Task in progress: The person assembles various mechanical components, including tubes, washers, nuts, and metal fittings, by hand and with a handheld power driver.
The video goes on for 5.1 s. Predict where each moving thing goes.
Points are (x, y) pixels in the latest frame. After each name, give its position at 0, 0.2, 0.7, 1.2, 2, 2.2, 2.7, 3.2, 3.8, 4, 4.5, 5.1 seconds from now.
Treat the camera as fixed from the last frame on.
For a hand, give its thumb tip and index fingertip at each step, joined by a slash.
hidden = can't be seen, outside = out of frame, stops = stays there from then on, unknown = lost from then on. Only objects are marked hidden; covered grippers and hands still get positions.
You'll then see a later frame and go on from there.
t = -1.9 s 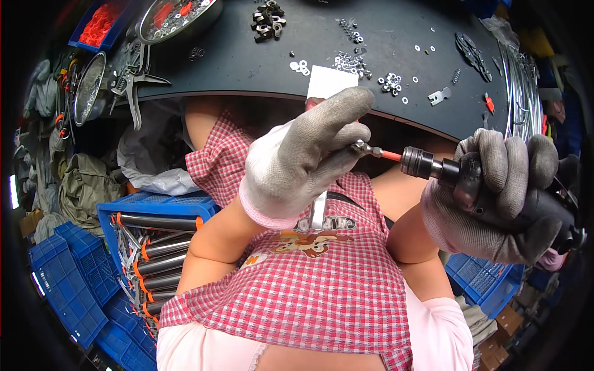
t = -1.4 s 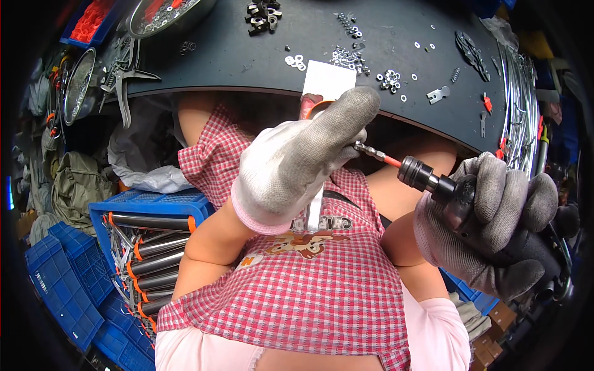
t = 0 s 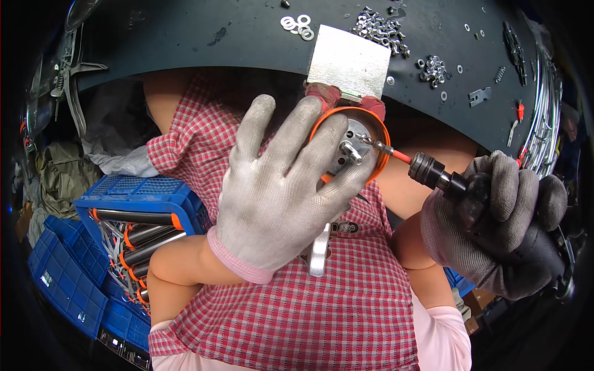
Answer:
black pneumatic screwdriver: (492, 218) (491, 219) (490, 212) (510, 189) (536, 246) (522, 256) (514, 237) (505, 236) (499, 223) (508, 228) (538, 249) (517, 244)
caulking gun frame with orange collar: (350, 148) (350, 148) (350, 149) (353, 144) (360, 141) (361, 168) stops
small metal screw: (362, 137) (363, 139) (356, 137) (340, 144) hidden hidden hidden hidden hidden hidden hidden hidden
small metal screw: hidden hidden hidden hidden hidden hidden hidden hidden hidden hidden (447, 143) (398, 160)
left hand: (324, 193)/(360, 162) (323, 186)/(355, 163) (335, 173)/(360, 160) (342, 165)/(359, 155) (344, 160)/(355, 152) (397, 37)/(374, 11) outside outside outside outside (415, 131)/(419, 12) (378, 182)/(359, 11)
right hand: (521, 293)/(543, 220) (523, 293)/(541, 222) (525, 293)/(546, 214) (558, 297)/(558, 92) unknown

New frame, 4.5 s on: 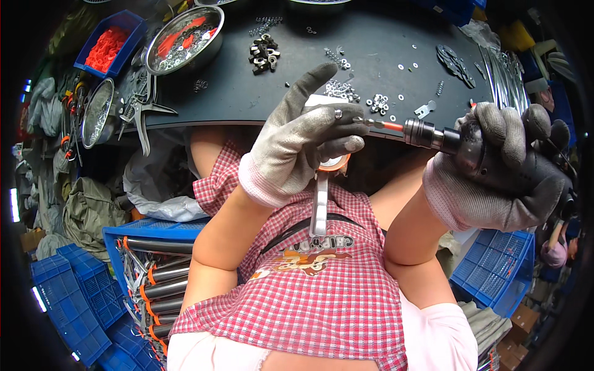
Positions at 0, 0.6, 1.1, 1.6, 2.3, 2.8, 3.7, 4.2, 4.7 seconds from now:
black pneumatic screwdriver: (487, 160) (447, 161) (380, 166) (409, 125) (451, 101) (445, 82) stops
caulking gun frame with orange collar: (329, 163) (329, 163) (330, 153) stops
small metal screw: (358, 120) (332, 129) (310, 157) hidden hidden hidden hidden hidden hidden
left hand: (328, 110)/(330, 73) (329, 144)/(302, 80) (354, 172)/(311, 100) (351, 173)/(316, 115) (282, 103)/(279, 97) stops
right hand: (561, 192)/(560, 123) (531, 201)/(507, 115) (411, 172)/(434, 89) (435, 116)/(435, 46) (443, 111)/(457, 101) outside outside outside outside

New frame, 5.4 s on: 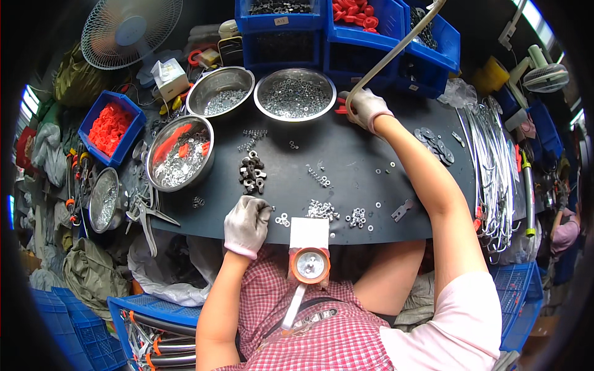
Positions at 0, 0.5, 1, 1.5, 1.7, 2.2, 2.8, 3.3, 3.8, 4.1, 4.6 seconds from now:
caulking gun frame with orange collar: (310, 265) (310, 265) (310, 265) (310, 265) (310, 265) (312, 278) (311, 279) (309, 280) (313, 278) stops
red plastic plunger disc: hidden hidden (391, 95) (368, 263) (366, 254) (311, 267) (309, 270) (307, 270) (313, 268) (313, 266) (314, 261)
handful of red plastic discs: (342, 105) (344, 113) (362, 123) stops
left hand: (267, 209)/(263, 208) (267, 207)/(262, 207) (286, 231)/(281, 228) (310, 258)/(302, 254) (309, 266)/(303, 259) (320, 278)/(307, 249) (314, 280)/(310, 254) (328, 285)/(304, 241) (331, 285)/(305, 237) (333, 281)/(292, 229) (331, 271)/(287, 230)
right hand: (348, 114)/(345, 100) (343, 115)/(343, 100) (395, 98)/(402, 95) (375, 264)/(383, 256) (369, 261)/(378, 250) (342, 273)/(341, 266) (364, 218)/(370, 211) (319, 274)/(316, 266) (336, 275)/(320, 265) (324, 268)/(319, 239) (334, 267)/(332, 234)

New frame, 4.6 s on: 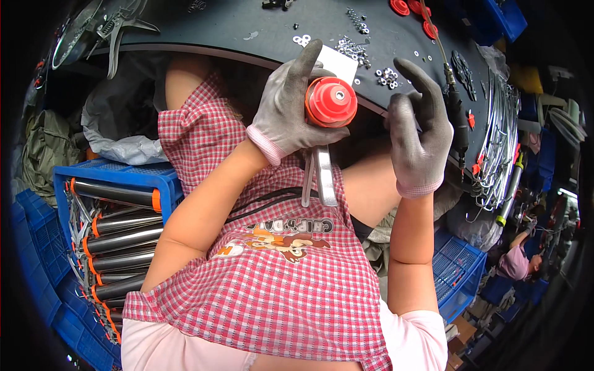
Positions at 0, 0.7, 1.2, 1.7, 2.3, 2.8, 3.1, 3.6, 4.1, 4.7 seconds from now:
caulking gun frame with orange collar: (325, 121) (328, 111) (329, 110) (330, 110) (333, 112) (347, 120) (470, 252) (476, 242) (477, 204) (482, 203)
red plastic plunger disc: (333, 100) (342, 98) (338, 99) (339, 96) (339, 97) (371, 116) (445, 186) (501, 268) (524, 249) (544, 274)
left hand: (341, 128)/(321, 41) (344, 123)/(324, 41) (348, 127)/(320, 40) (344, 124)/(318, 39) (346, 126)/(316, 38) (320, 135)/(296, 24) (225, 54)/(229, 40) (190, 112)/(176, 69) (184, 159)/(176, 136) (201, 159)/(203, 146)
right hand: (370, 108)/(382, 64) (352, 103)/(326, 68) (347, 102)/(339, 59) (339, 112)/(340, 81) (355, 86)/(349, 50) (357, 126)/(367, 90) (498, 284)/(510, 274) (521, 266)/(516, 238) (525, 271)/(533, 216) (529, 315)/(565, 220)

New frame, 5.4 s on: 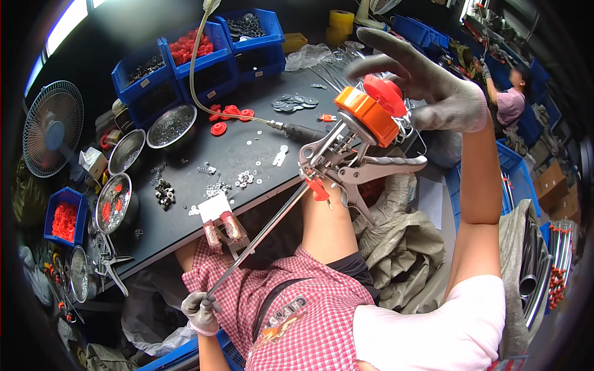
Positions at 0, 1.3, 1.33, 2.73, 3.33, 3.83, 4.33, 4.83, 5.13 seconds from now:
caulking gun frame with orange collar: (336, 156) (319, 128) (320, 129) (273, 251) (287, 251) (273, 248) (271, 243) (274, 236) (273, 236)
red plastic plunger disc: (384, 95) (345, 45) (340, 50) (270, 224) (289, 222) (241, 228) (248, 221) (246, 220) (245, 155)
small metal nut: hidden hidden hidden (273, 215) (293, 215) (243, 223) (250, 215) hidden hidden
left hand: (206, 304)/(209, 299) (271, 248)/(276, 246) (274, 245)/(277, 237) (256, 258)/(272, 239) (269, 253)/(285, 245) (257, 249)/(275, 243) (256, 248)/(275, 243) stops
right hand: (429, 107)/(356, 51) (377, 128)/(314, 97) (365, 132)/(304, 103) (281, 221)/(272, 159) (276, 244)/(249, 176) (262, 260)/(225, 201) (273, 240)/(233, 211) (270, 227)/(231, 231) (261, 169)/(232, 152)

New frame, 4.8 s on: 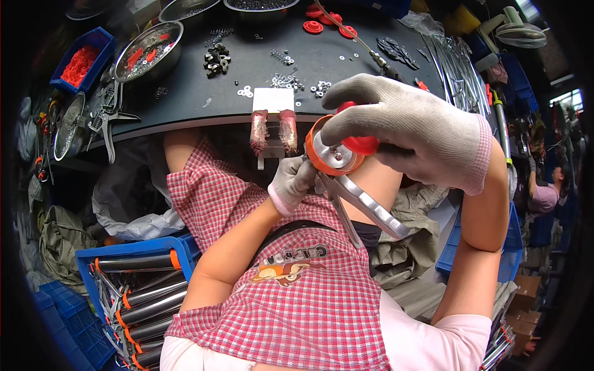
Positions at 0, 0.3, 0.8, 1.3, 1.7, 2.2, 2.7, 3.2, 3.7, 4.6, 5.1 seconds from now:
caulking gun frame with orange collar: (332, 162) (330, 161) (322, 170) (321, 168) (319, 179) (313, 182) (308, 185) (300, 177) (304, 177) (317, 179) (322, 187)
red plastic plunger disc: (358, 130) (367, 64) (341, 59) (360, 96) (324, 149) (319, 151) (316, 153) (305, 156) (308, 154) (323, 150) (337, 165)
small metal nut: hidden hidden hidden hidden hidden hidden hidden hidden hidden (324, 139) (344, 162)
left hand: (313, 162)/(325, 173) (311, 160)/(322, 169) (305, 170)/(316, 177) (303, 167)/(316, 174) (306, 176)/(315, 161) (304, 178)/(315, 152) (302, 180)/(317, 156) (304, 178)/(303, 154) (299, 182)/(306, 158) (317, 176)/(315, 154) (315, 172)/(323, 178)
right hand: (374, 155)/(335, 132) (375, 88)/(353, 52) (333, 65)/(341, 49) (381, 67)/(335, 83) (326, 123)/(310, 130) (336, 155)/(318, 124) (318, 175)/(307, 137) (337, 99)/(340, 93) (339, 91)/(343, 87) (339, 160)/(334, 141) (364, 134)/(337, 106)

